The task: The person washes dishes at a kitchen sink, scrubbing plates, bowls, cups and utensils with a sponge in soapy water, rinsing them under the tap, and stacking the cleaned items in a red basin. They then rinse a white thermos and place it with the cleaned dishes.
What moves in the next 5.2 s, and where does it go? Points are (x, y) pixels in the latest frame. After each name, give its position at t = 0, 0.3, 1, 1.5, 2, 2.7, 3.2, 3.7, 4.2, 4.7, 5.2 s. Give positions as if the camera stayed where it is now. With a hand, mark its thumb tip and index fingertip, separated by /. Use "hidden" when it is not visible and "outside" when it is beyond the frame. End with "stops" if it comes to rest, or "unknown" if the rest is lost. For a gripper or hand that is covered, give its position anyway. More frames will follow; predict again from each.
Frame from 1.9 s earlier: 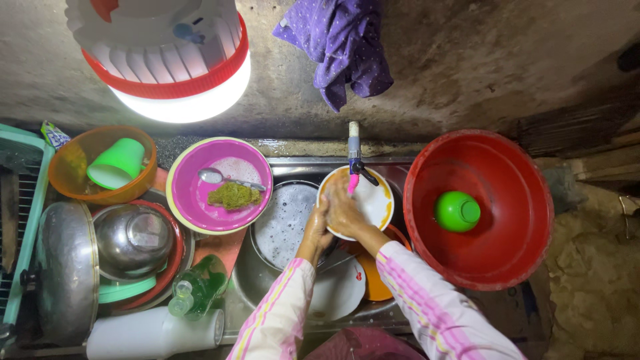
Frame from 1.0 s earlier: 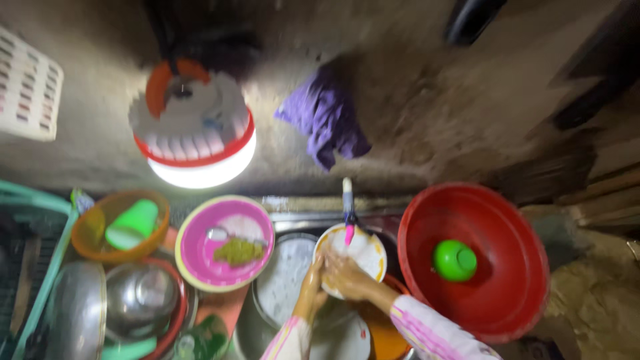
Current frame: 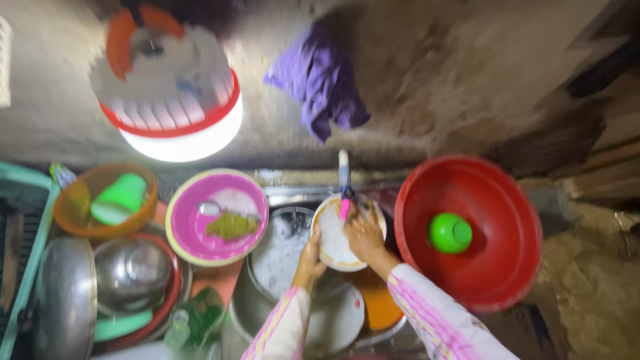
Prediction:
white bowl with yellow-patterned rim: (348, 233) (346, 235) (347, 242) (417, 253) (460, 236) (452, 242) stops
white scalloped plate: (334, 316) (334, 316) (334, 316) (334, 316) (334, 316) (330, 323) (339, 325) (342, 255) (337, 241) (339, 239) (342, 244)
left hand: (318, 225)/(328, 219) (309, 221)/(330, 225) (314, 225)/(321, 227) (341, 233)/(344, 233) (341, 228)/(333, 220) (360, 349)/(357, 336) (350, 309)/(348, 307) (340, 290)/(336, 264) (303, 241)/(308, 236) (304, 236)/(311, 235) (305, 238)/(314, 238)
right hand: (347, 235)/(347, 221) (328, 254)/(325, 247) (381, 232)/(363, 227) (468, 248)/(454, 243) (510, 247)/(493, 236) (470, 250)/(474, 251) (419, 275)/(421, 271) (361, 266)/(365, 249) (368, 230)/(378, 211) (360, 237)/(373, 212) (367, 206)/(368, 202)

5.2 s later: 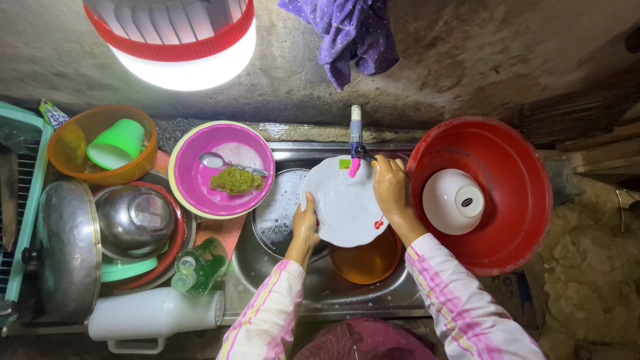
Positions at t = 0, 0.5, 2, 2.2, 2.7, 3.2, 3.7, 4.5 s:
white scalloped plate: (346, 201) (339, 197) (351, 198) (352, 197) (356, 198) (345, 205) (322, 190) (338, 187)
left hand: (308, 193)/(317, 194) (308, 187)/(315, 187) (312, 184)/(325, 190) (312, 183)/(326, 189) (309, 187)/(326, 194) (303, 190)/(320, 192) (348, 218)/(336, 192) (354, 194)/(346, 172)
right hand: (374, 163)/(376, 159) (339, 191)/(354, 168) (367, 157)/(373, 157) (368, 166)/(374, 158) (328, 205)/(326, 179) (321, 240)/(315, 222) (363, 181)/(345, 182) (377, 184)/(360, 179)

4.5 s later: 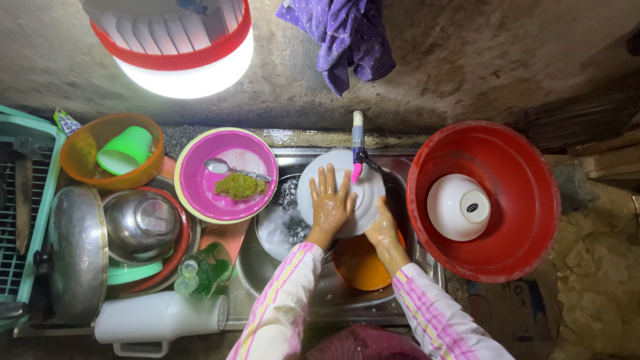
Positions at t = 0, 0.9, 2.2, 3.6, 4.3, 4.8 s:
white scalloped plate: (341, 193) (495, 208) (460, 194) stops
metal tongs: hidden (325, 266) (350, 222) (358, 173) (354, 201) (322, 209)
left hand: (357, 199)/(349, 177) (356, 270)/(353, 263) (346, 203)/(343, 189) (348, 185)/(355, 194) (356, 217)/(359, 217) (318, 202)/(322, 200)
right hand: (380, 189)/(363, 185) (540, 230)/(519, 211) (371, 214)/(370, 208) (368, 147)/(359, 150) (352, 179)/(348, 174) (325, 206)/(317, 204)

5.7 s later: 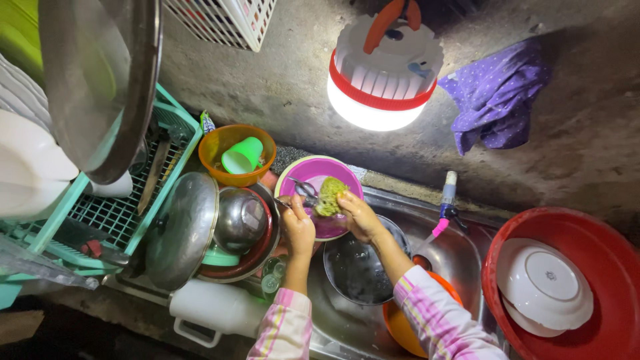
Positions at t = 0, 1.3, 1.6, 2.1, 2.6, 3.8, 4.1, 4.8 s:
metal tongs: (298, 200) (327, 242) (326, 223) (333, 233) (324, 203) (309, 190) (300, 209) (367, 258)
yellow-green scouring sponge: (331, 196) (336, 191) (341, 221) (339, 216) (350, 200) (322, 215) (321, 204) (310, 210)
left hand: (298, 198)/(302, 199) (323, 219)/(331, 222) (317, 221)/(325, 211) (331, 232)/(336, 213) (324, 220)/(313, 196) (309, 209)/(290, 187) (284, 210)/(283, 197) (369, 264)/(365, 255)
right hand: (337, 199)/(333, 196) (332, 200)/(336, 186) (345, 233)/(338, 216) (340, 231)/(334, 213) (359, 194)/(351, 188) (328, 205)/(323, 199) (334, 188)/(328, 183) (367, 245)/(369, 243)

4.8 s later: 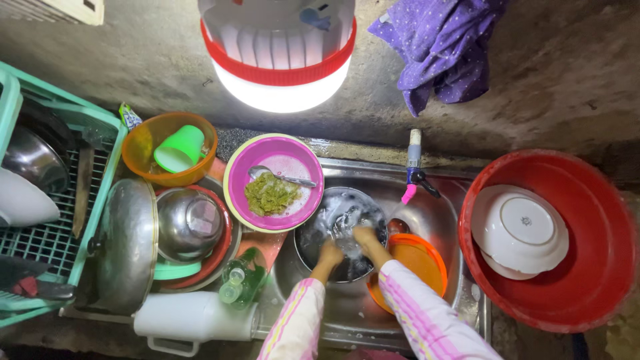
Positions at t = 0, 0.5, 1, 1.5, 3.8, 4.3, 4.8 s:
metal tongs: (343, 232) (398, 232) (400, 243) (392, 247) hidden hidden hidden
left hand: (346, 237)/(341, 229) (392, 218)/(391, 203) (398, 199)/(399, 198) (393, 195)/(395, 200) outside outside (225, 146)/(159, 108)
right hand: (340, 219)/(343, 216) (404, 204)/(395, 206) (405, 207)/(399, 203) (395, 194)/(388, 194) outside outside (243, 153)/(244, 134)

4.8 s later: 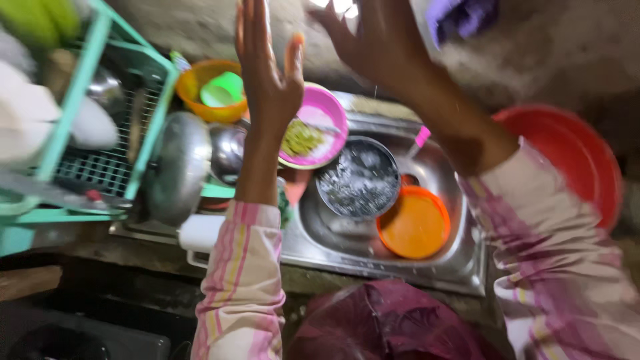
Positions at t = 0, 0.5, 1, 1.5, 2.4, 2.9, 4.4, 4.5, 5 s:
round orange plastic lid: (413, 225) (413, 225) (415, 222) (380, 210) (402, 174) (409, 174) (518, 166) stops
small blue plastic lid: hidden hidden hidden (413, 227) (413, 227) (413, 227) (411, 227) (406, 231) (412, 163)
left hand: (296, 41)/outside (377, 222)/(377, 210) (384, 243)/(383, 234) (363, 199)/(359, 193) (378, 170)/(378, 160) (385, 154)/(390, 153) (383, 196)/(381, 201) (376, 199)/(377, 202) (385, 173)/(381, 170)
right hand: (318, 34)/(320, 20) (419, 217)/(430, 208) (399, 254)/(399, 252) (404, 166)/(400, 165) (431, 178)/(428, 176) (422, 200)/(416, 192) (413, 218)/(425, 200) (408, 228)/(428, 214) (431, 167)/(437, 156)

